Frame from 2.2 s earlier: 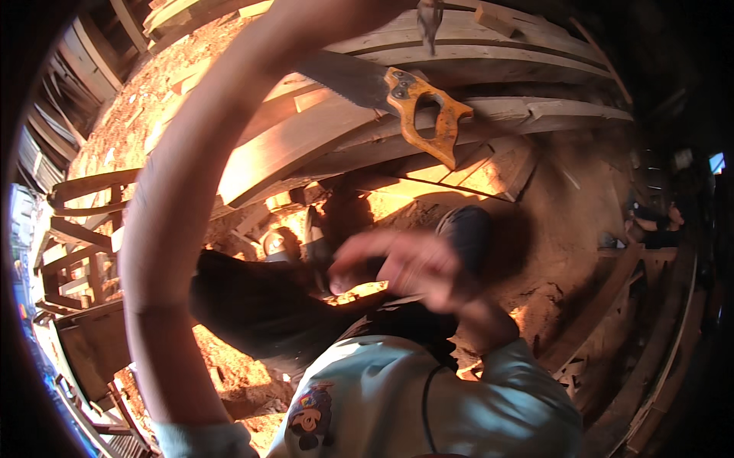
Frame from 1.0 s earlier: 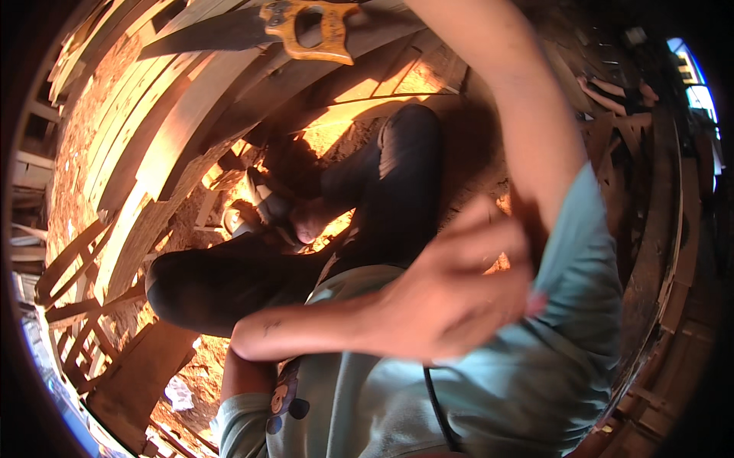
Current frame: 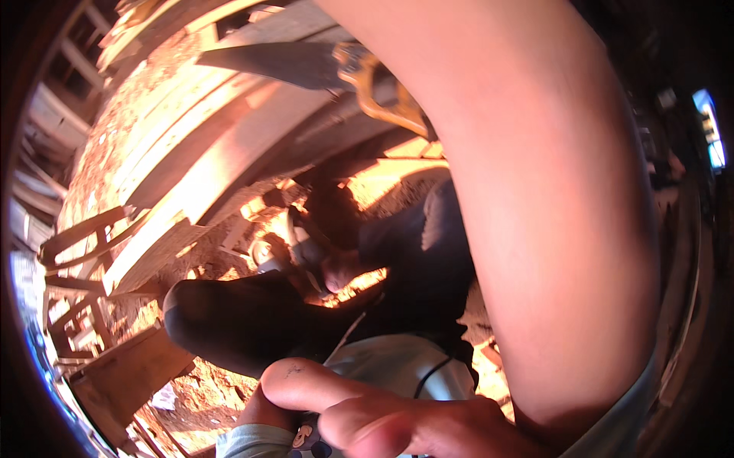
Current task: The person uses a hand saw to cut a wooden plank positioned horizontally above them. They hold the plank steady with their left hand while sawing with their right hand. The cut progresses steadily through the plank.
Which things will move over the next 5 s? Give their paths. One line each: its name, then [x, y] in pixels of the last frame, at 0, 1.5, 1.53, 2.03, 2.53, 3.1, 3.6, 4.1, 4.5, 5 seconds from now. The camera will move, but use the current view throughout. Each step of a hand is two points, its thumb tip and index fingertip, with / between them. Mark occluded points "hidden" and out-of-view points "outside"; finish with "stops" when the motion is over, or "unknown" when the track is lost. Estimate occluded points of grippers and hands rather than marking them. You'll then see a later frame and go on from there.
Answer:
hand saw with orange handle: [315, 65] [315, 65] [315, 65] [315, 65] [304, 58] [327, 62] [440, 52] [422, 66] [423, 55] [319, 75]

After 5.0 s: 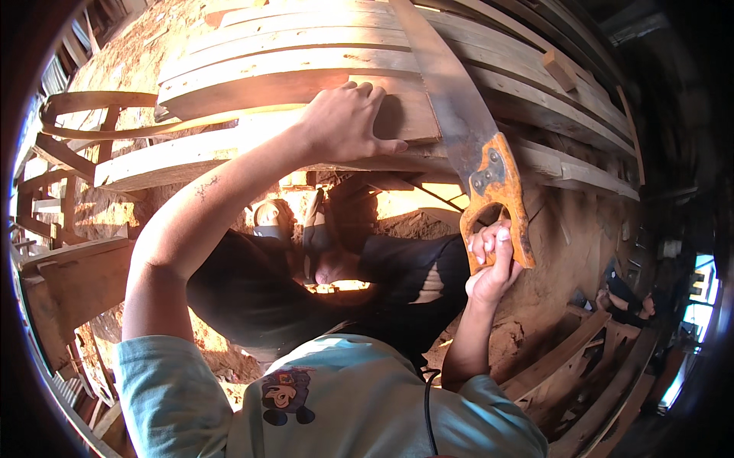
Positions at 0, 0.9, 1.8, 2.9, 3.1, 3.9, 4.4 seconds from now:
hand saw with orange handle: [468, 132] [468, 146] [475, 180] [467, 186] [457, 138] [463, 204] [464, 155]
right hand: [502, 232]/[496, 227] [494, 239]/[489, 254] [491, 282]/[488, 290] [472, 302]/[472, 304] [460, 257]/[461, 260] [453, 313]/[451, 320] [470, 258]/[472, 266]

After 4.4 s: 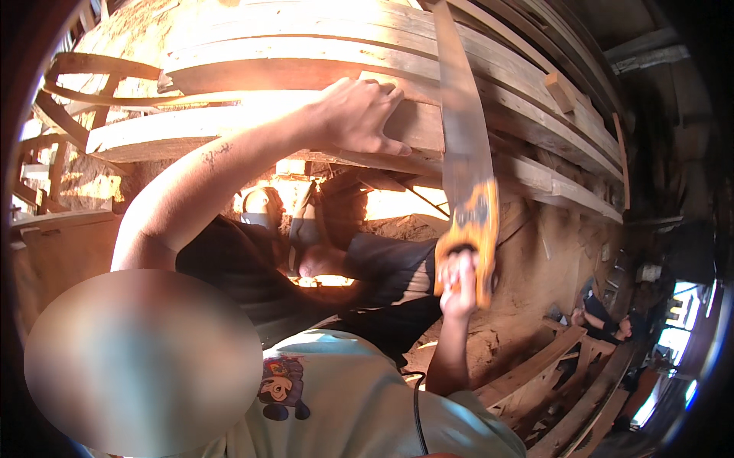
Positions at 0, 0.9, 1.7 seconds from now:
hand saw with orange handle: [467, 160] [468, 215] [463, 200]
right hand: [460, 261]/[461, 268] [461, 323]/[462, 326] [446, 299]/[447, 303]

